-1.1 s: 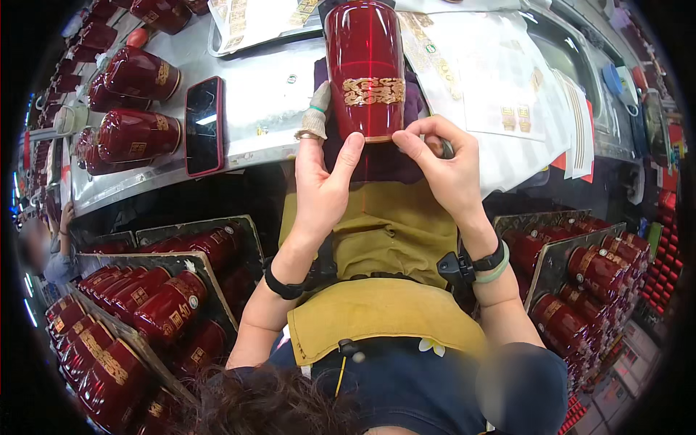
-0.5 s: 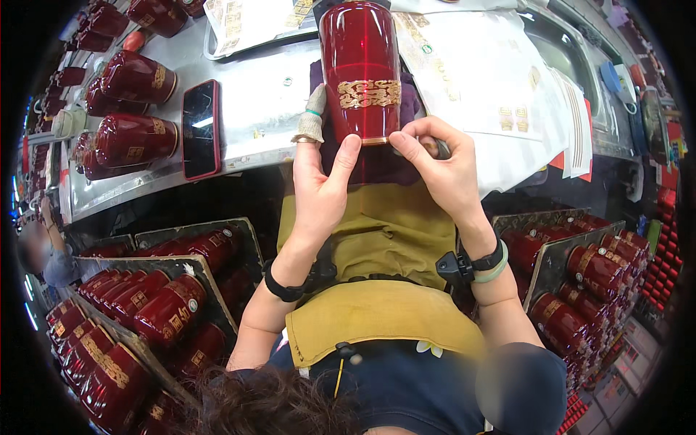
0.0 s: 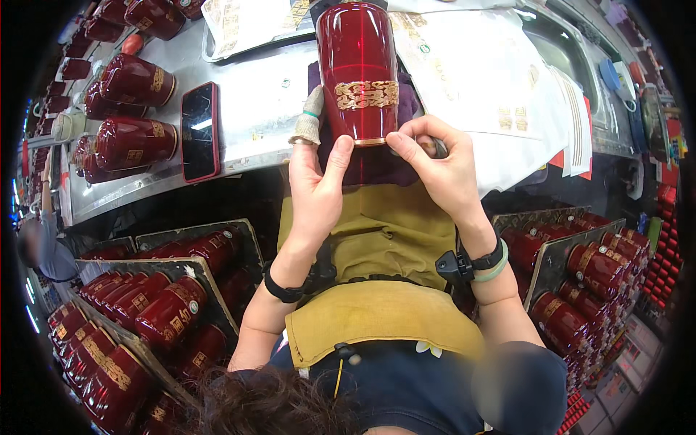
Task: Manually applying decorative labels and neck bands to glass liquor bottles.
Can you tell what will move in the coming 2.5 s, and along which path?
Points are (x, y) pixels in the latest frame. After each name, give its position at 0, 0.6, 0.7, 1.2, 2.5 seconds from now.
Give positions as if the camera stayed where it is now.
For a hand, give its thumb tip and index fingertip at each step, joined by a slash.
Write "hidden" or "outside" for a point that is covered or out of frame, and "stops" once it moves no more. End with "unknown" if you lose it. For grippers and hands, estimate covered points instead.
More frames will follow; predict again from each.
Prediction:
thin gold decal strip: (371, 141) (359, 136) (358, 137) (382, 141) (390, 137)
left hand: (350, 138)/(318, 95) (341, 137)/(339, 123) (339, 136)/(337, 122) (335, 142)/(335, 128) (357, 142)/(360, 133)
right hand: (390, 139)/(396, 143) (379, 137)/(386, 135) (379, 137)/(386, 135) (411, 144)/(416, 148) (410, 136)/(413, 140)

